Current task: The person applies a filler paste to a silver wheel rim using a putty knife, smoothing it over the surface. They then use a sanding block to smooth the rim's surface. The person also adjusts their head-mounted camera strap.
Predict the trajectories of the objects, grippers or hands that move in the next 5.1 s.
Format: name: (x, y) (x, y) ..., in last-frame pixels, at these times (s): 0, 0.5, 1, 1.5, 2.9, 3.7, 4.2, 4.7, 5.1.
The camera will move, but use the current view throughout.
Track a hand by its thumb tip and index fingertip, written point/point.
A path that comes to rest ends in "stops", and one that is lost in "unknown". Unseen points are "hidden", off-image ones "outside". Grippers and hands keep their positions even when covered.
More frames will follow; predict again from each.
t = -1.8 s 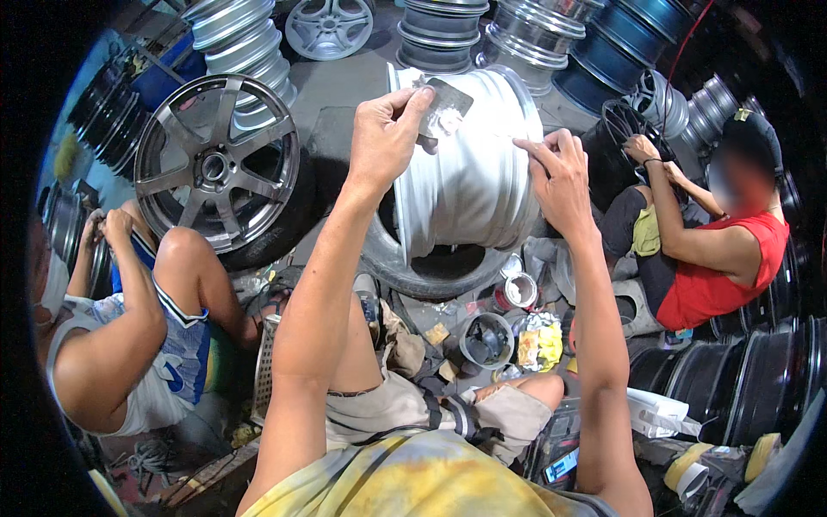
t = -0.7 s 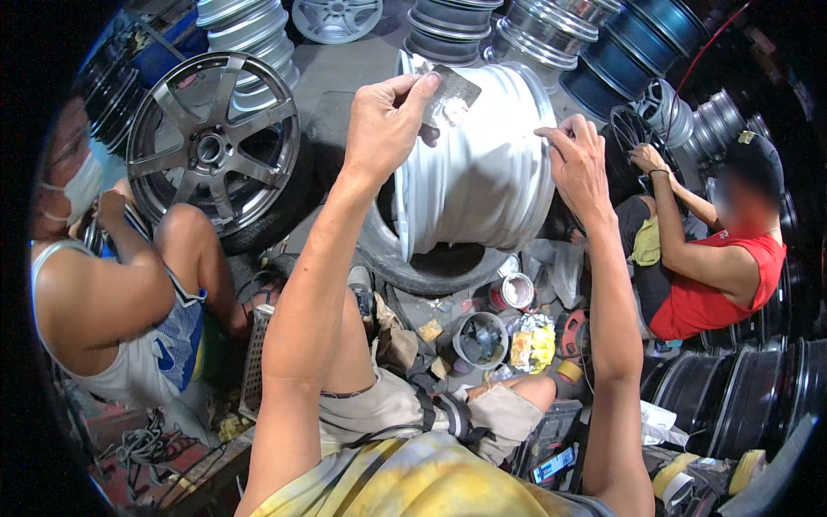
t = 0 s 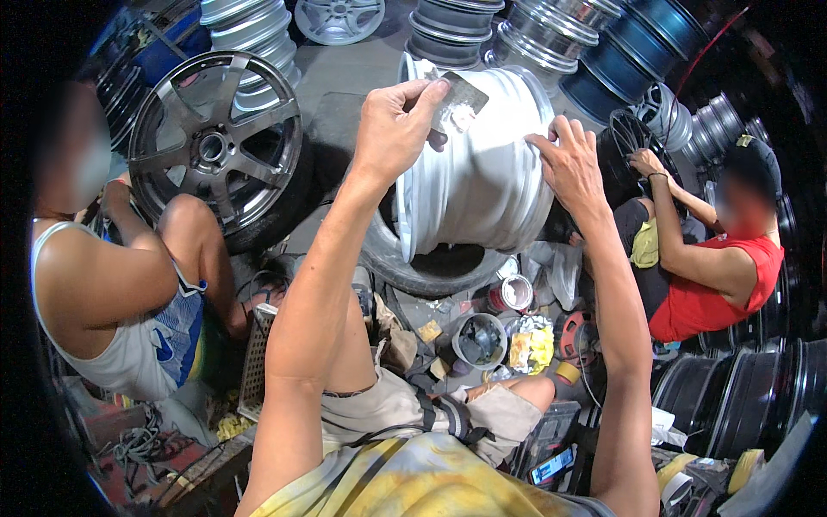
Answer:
flat metal filler plate: (460, 103) (471, 113) (478, 110) (465, 101) (425, 146) (449, 59) (485, 122) (525, 178) (470, 114)
small putty knife: hidden (446, 72) hidden hidden hidden hidden (465, 78) (460, 76) (456, 75)
left hand: (446, 83)/(451, 100) (465, 92)/(467, 101) (470, 91)/(475, 108) (453, 81)/(460, 99) (410, 133)/(409, 141) (432, 50)/(435, 59) (471, 105)/(473, 114) (523, 159)/(527, 168) (460, 99)/(468, 109)
right hand: (541, 154)/(532, 140) (552, 165)/(539, 146) (536, 166)/(520, 145) (549, 160)/(535, 142) (527, 232)/(529, 227) (547, 143)/(543, 172) (571, 201)/(571, 190) (554, 229)/(541, 205) (550, 176)/(540, 163)

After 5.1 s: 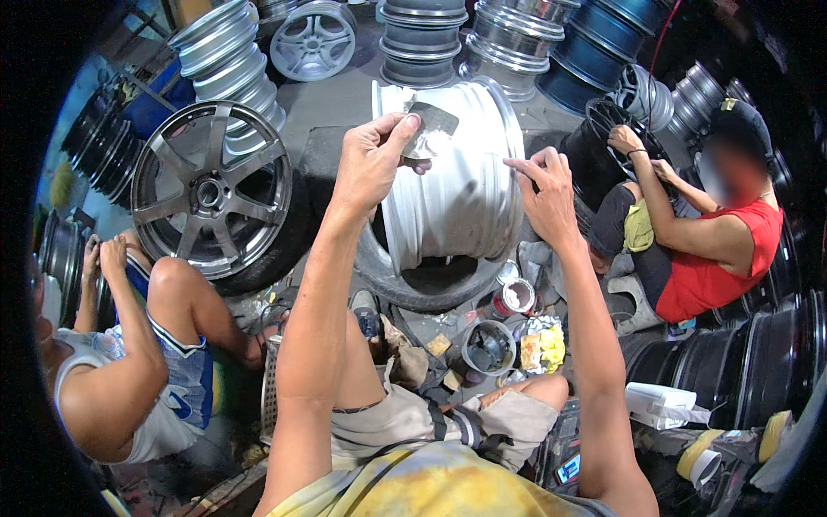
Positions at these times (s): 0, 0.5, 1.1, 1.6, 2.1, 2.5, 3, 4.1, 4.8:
flat metal filler plate: (432, 131) (433, 127) (435, 129) (433, 127) (430, 126) (432, 130) (429, 126) (434, 130) (353, 122)
left hand: (418, 118)/(430, 126) (420, 114)/(431, 121) (422, 114)/(434, 121) (418, 115)/(431, 120) (420, 113)/(431, 121) (421, 115)/(432, 122) (417, 115)/(428, 122) (422, 115)/(432, 123) (336, 125)/(344, 124)
right hand: (525, 176)/(512, 164) (522, 172)/(508, 158) (511, 166)/(499, 154) (511, 171)/(497, 158) (522, 164)/(508, 150) (520, 168)/(506, 156) (534, 170)/(522, 158) (524, 172)/(511, 160) (537, 230)/(541, 216)

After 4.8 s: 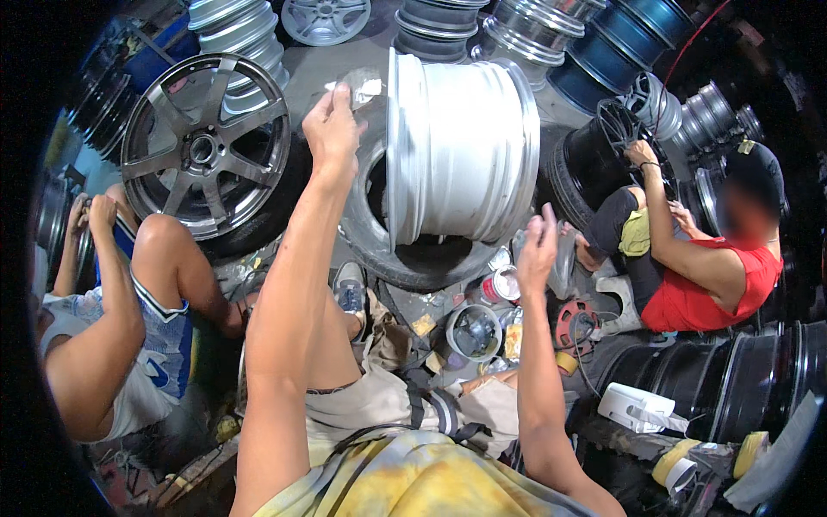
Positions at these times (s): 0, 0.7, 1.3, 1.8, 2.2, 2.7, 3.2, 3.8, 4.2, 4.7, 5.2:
flat metal filler plate: (363, 87) (406, 77) (452, 70) (483, 126) (450, 81) (407, 66) (428, 68) (432, 71) (448, 74) (457, 78) (474, 91)
small putty knife: hidden hidden hidden hidden (430, 55) (377, 39) (398, 40) (402, 41) (416, 43) (424, 43) (453, 49)
left hand: (345, 87)/(353, 88) (357, 58)/(361, 59) (440, 52)/(449, 66) (477, 111)/(482, 119) (439, 71)/(449, 79) (390, 52)/(402, 56) (412, 54)/(422, 59) (418, 56)/(428, 61) (433, 59)/(444, 65) (445, 63)/(454, 67) (461, 74)/(472, 76)
right hand: (537, 219)/(543, 206) (514, 158)/(508, 177) (554, 157)/(549, 157) (543, 181)/(529, 155) (539, 140)/(520, 125) (522, 97)/(506, 89) (522, 98)/(506, 91) (526, 134)/(512, 118) (522, 128)/(508, 112) (528, 130)/(514, 117) (514, 130)/(488, 103)

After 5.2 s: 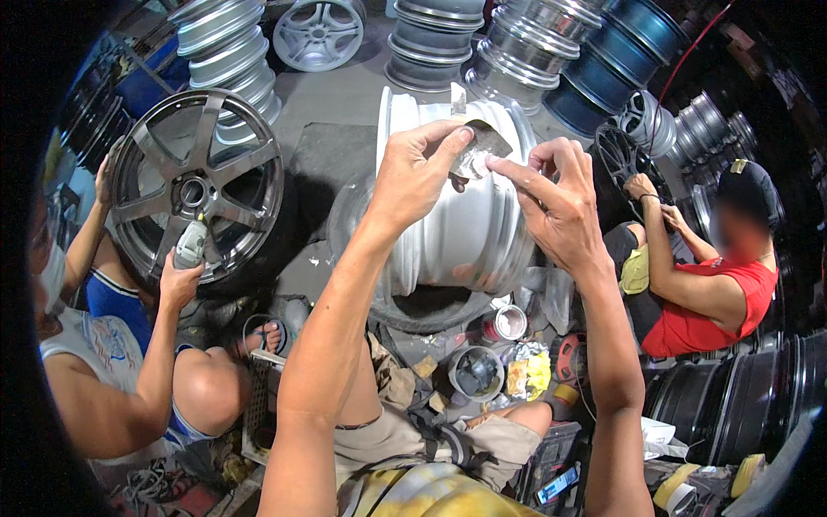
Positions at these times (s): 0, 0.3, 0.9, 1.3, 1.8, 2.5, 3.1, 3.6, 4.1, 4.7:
flat metal filler plate: (482, 149) (447, 123) (449, 121) (444, 119) (424, 113) (424, 114) (371, 105) (372, 110) (421, 127) (455, 136)
small putty knife: (459, 100) (410, 87) (409, 87) (403, 85) (382, 84) (380, 85) (335, 84) (336, 84) (391, 84) (428, 95)
left hand: (469, 131)/(479, 129) (432, 109)/(439, 110) (434, 107)/(441, 109) (428, 105)/(436, 107) (408, 98)/(417, 102) (403, 100)/(414, 104) (350, 93)/(364, 96) (352, 96)/(367, 99) (407, 111)/(414, 107) (441, 121)/(450, 123)
right hand: (524, 192)/(499, 166) (523, 180)/(504, 167) (508, 184)/(493, 178) (503, 176)/(492, 170) (490, 182)/(477, 168) (478, 180)/(467, 169) (482, 217)/(470, 198) (439, 197)/(430, 180) (493, 197)/(483, 177) (526, 201)/(508, 179)

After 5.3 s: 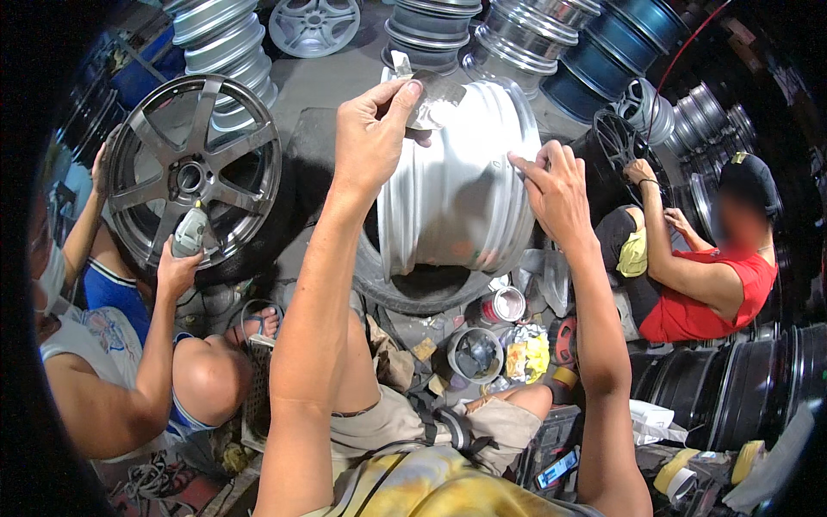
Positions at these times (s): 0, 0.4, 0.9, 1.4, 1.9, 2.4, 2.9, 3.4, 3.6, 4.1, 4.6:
flat metal filler plate: (438, 102) (438, 102) (440, 101) (444, 101) (442, 103) (441, 119) (552, 404) (537, 431) (527, 399) (517, 405) (505, 386)
small putty knife: (402, 65) (404, 65) (404, 66) (407, 67) (405, 66) (427, 67) (578, 373) (576, 397) (572, 395) (568, 402) (538, 387)
left hand: (420, 84)/(428, 88) (422, 85)/(429, 90) (422, 86)/(431, 90) (425, 84)/(435, 90) (424, 87)/(433, 90) (429, 103)/(434, 101) (558, 394)/(555, 391) (539, 423)/(540, 418) (521, 397)/(525, 384) (497, 398)/(527, 396) (498, 381)/(506, 376)
right hand: (531, 179)/(514, 160) (527, 171)/(515, 153) (523, 185)/(509, 168) (513, 184)/(501, 165) (513, 187)/(502, 168) (574, 304)/(584, 283) (568, 387)/(542, 364) (591, 394)/(575, 369) (600, 395)/(586, 373) (553, 405)/(550, 372) (511, 391)/(526, 356)

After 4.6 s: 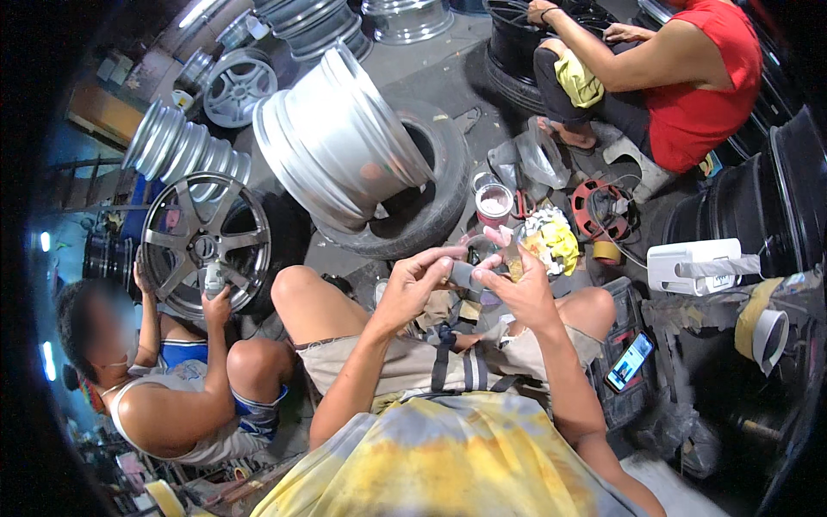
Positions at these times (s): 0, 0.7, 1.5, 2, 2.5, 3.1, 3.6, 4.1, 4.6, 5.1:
flat metal filler plate: (465, 274) (478, 245) (450, 235) hidden hidden hidden hidden hidden hidden hidden
small putty knife: (513, 262) (532, 235) (555, 228) (550, 230) (547, 232) hidden hidden hidden (452, 238) (331, 143)
beige rag: (435, 308) (435, 308) (435, 308) (435, 308) (433, 307) (452, 290) (450, 290) (445, 286) (407, 280) (316, 205)
left hand: (451, 270)/(464, 263) (468, 236)/(466, 236) (444, 241)/(446, 242) (435, 260)/(437, 263) (437, 290)/(430, 291) (446, 289)/(453, 271) (450, 294)/(452, 275) (438, 288)/(444, 273) (397, 287)/(400, 279) (316, 224)/(313, 221)
right hand: (476, 276)/(484, 236) (512, 243)/(520, 229) (541, 226)/(543, 225) (537, 228)/(539, 226) (538, 233)/(536, 227) (474, 292)/(459, 291) (469, 291)/(458, 286) (462, 281)/(461, 277) (442, 250)/(443, 238) (333, 145)/(341, 152)

